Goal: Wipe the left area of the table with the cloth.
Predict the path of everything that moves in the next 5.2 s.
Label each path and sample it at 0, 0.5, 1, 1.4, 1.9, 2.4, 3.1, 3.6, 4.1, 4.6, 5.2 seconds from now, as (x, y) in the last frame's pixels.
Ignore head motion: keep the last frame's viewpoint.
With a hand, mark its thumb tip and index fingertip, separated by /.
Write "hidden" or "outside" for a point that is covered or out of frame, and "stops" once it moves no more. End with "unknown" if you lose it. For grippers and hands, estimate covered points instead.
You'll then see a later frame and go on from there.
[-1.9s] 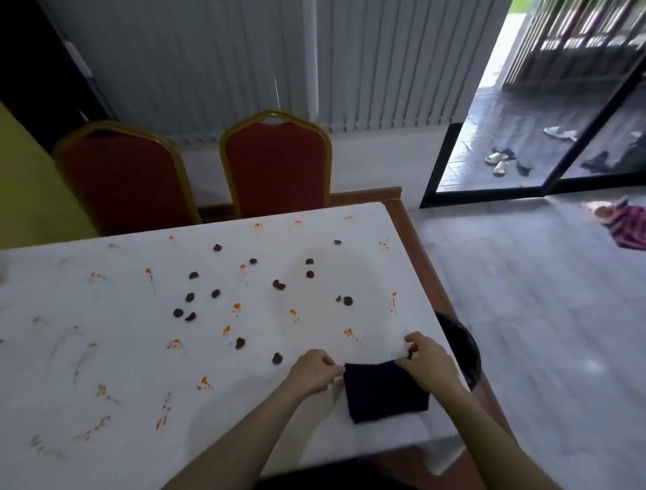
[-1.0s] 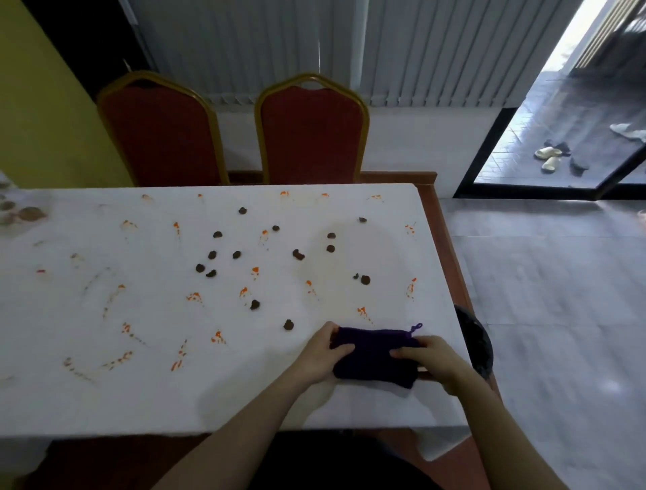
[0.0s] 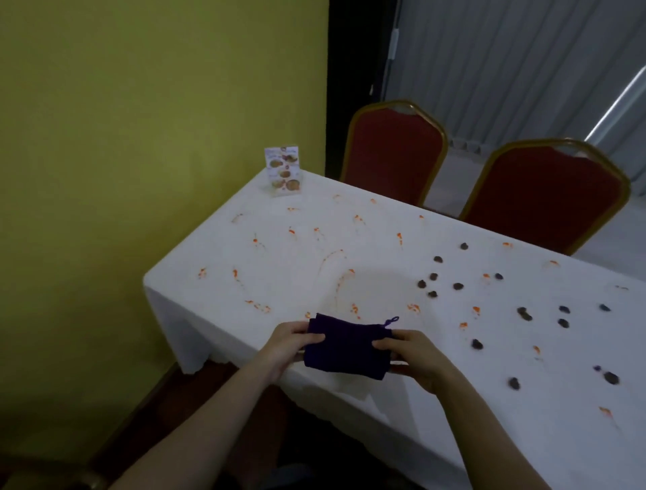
purple cloth: (348, 347) (272, 306) (250, 262) (234, 275) (253, 278) (219, 282) (234, 284) (233, 288) (255, 238) (293, 223) (289, 221)
left hand: (324, 338)/(324, 327) (246, 301)/(250, 291) (223, 259)/(227, 254) (199, 266)/(210, 258) (188, 262)/(194, 244) (185, 260)/(194, 243) (180, 260)/(189, 243) (188, 256)/(194, 239) (207, 251)/(207, 233) (207, 250)/(207, 232) (202, 246)/(203, 230)
right hand: (375, 344)/(371, 338) (297, 306)/(296, 301) (272, 275)/(269, 264) (242, 301)/(246, 282) (247, 290)/(253, 274) (214, 297)/(217, 279) (230, 297)/(233, 281) (229, 303)/(233, 284) (248, 251)/(255, 234) (285, 231)/(295, 217) (284, 229)/(291, 216)

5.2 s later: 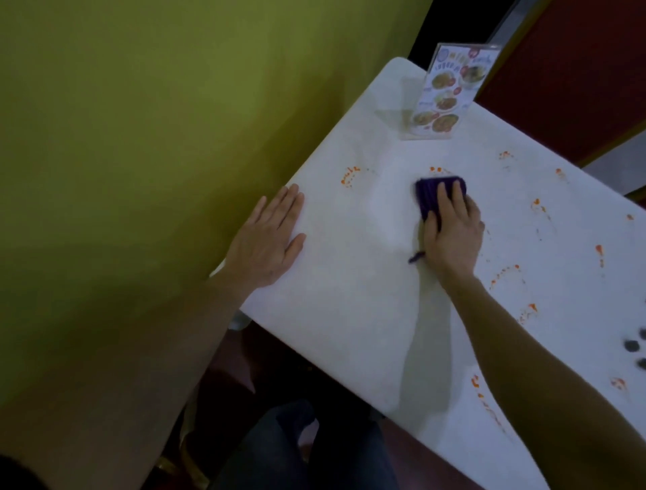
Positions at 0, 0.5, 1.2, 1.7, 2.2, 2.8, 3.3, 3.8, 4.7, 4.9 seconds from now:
purple cloth: (441, 201) (377, 226) (401, 244) (396, 240) (522, 189) (492, 199) (434, 197) (418, 179) (451, 168) (418, 162)
left hand: (302, 231)/(297, 195) (301, 231)/(296, 193) (302, 232)/(296, 194) (321, 226)/(320, 188) (378, 212)/(371, 177) stops
right hand: (432, 217)/(442, 190) (376, 248)/(376, 219) (398, 265)/(400, 234) (392, 262)/(394, 233) (509, 200)/(525, 178) (485, 215)/(491, 190) (435, 219)/(434, 193) (416, 196)/(416, 169) (447, 182)/(452, 155) (414, 178)/(415, 152)

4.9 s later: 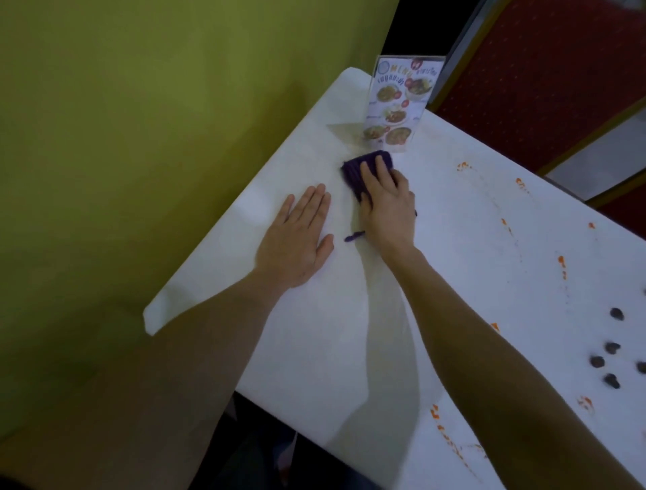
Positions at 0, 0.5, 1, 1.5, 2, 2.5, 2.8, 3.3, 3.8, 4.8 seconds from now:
purple cloth: (369, 177) (499, 240) (507, 164) (520, 206) (437, 168) (454, 152) (497, 206) (459, 245) (473, 268) (470, 414)
left hand: (330, 232)/(322, 193) (382, 233)/(380, 195) (405, 227)/(397, 193) (406, 226)/(398, 192) (405, 227)/(397, 191) (405, 228)/(396, 192) (405, 228)/(398, 192) (400, 227)/(397, 191) (378, 307)/(377, 266) (377, 307)/(379, 266)
right hand: (366, 194)/(366, 167) (492, 257)/(502, 230) (498, 176)/(510, 152) (518, 222)/(518, 196) (437, 192)/(432, 165) (450, 170)/(449, 144) (498, 225)/(498, 196) (451, 270)/(456, 241) (457, 286)/(470, 259) (454, 445)/(471, 409)

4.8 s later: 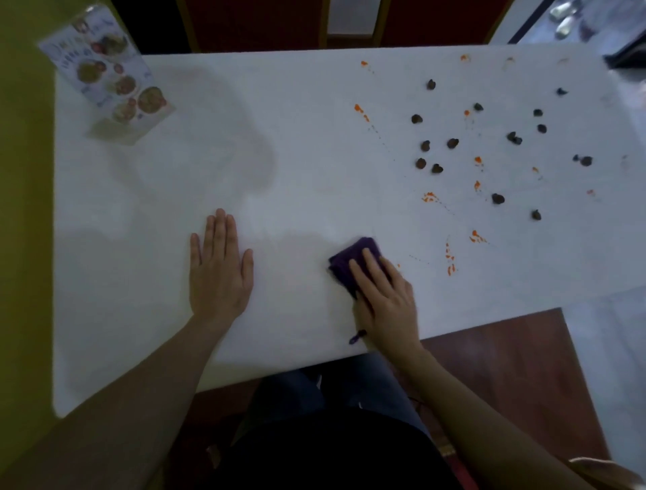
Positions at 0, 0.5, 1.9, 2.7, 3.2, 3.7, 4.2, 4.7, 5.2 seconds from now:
purple cloth: (358, 267) (344, 233) (468, 237) (447, 202) (380, 140) (392, 159) (399, 89) (332, 111) (417, 71)
brown cereal piece: (425, 145) (425, 145) (425, 145) (425, 145) (425, 145) (476, 136) stops
brown cereal piece: (421, 163) (421, 163) (421, 163) (447, 172) (431, 185) (414, 198) (398, 211) stops
brown cereal piece: (437, 169) (437, 169) (437, 169) (470, 166) (464, 174) stops
left hand: (244, 251)/(223, 219) (245, 251)/(224, 219) (376, 222)/(359, 190) (334, 206)/(319, 177) (304, 180)/(284, 152) (297, 159)/(282, 130) (292, 134)/(275, 106) stops
right hand: (362, 294)/(356, 263) (342, 259)/(340, 230) (472, 259)/(466, 233) (453, 220)/(444, 197) (387, 163)/(376, 136) (398, 180)/(389, 156) (400, 103)/(397, 78) (339, 131)/(330, 108) (414, 85)/(416, 60)

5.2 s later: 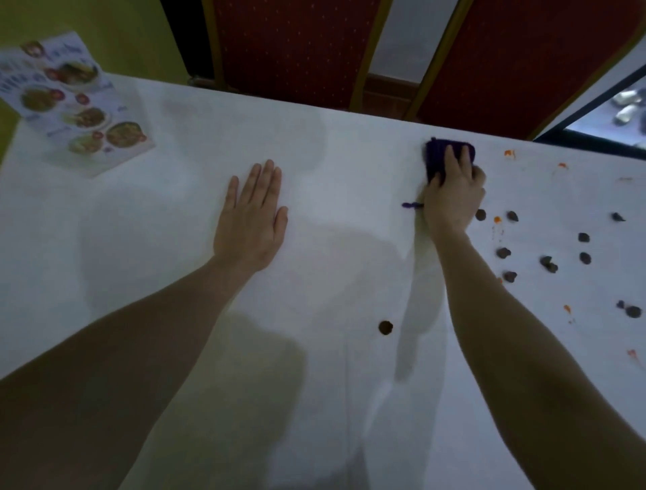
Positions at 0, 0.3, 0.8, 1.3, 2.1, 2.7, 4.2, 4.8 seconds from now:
purple cloth: (449, 162) (371, 199) (434, 173) (315, 285) (565, 313) (486, 322) (469, 242) (519, 230)
brown cereal piece: (557, 370) (557, 370) (557, 370) (557, 370) (605, 381) (596, 379) stops
left hand: (281, 206)/(271, 168) (281, 206)/(271, 169) (277, 208)/(272, 169) (264, 273)/(252, 230) (414, 262)/(402, 223) (402, 240)/(394, 207) (400, 215)/(396, 179) (402, 215)/(397, 179)
right hand: (442, 177)/(451, 149) (366, 218)/(371, 188) (425, 185)/(437, 158) (307, 321)/(311, 278) (558, 336)/(567, 303) (486, 351)/(486, 319) (461, 271)/(468, 238) (506, 249)/(518, 219)

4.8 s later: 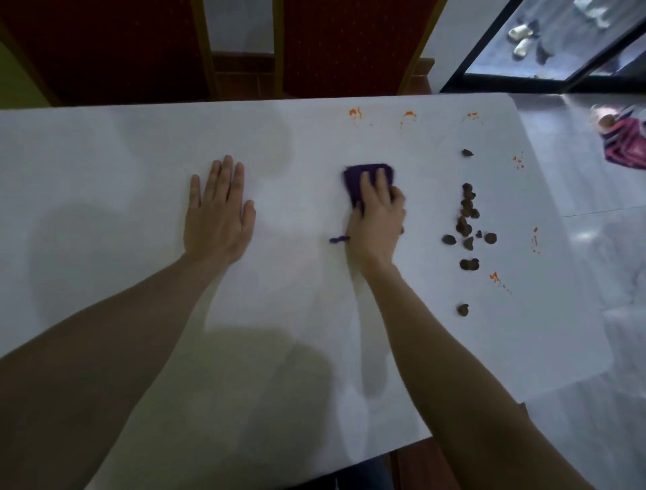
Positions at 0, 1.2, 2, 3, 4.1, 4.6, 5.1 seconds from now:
purple cloth: (368, 188) (355, 121) (377, 168) (493, 132) (464, 192) (523, 176) (536, 233)
brown cereal piece: (491, 238) (491, 238) (491, 238) (491, 238) (489, 242) (491, 266) (491, 266)
left hand: (246, 201)/(233, 164) (299, 155)/(281, 124) (298, 153)/(283, 122) (400, 145)/(392, 113) (395, 147)/(389, 115) (416, 202)/(409, 168) (411, 224)/(402, 189)
right hand: (361, 209)/(366, 177) (360, 144)/(351, 114) (384, 195)/(374, 165) (493, 148)/(494, 120) (478, 208)/(457, 191) (534, 191)/(525, 163) (542, 255)/(537, 227)

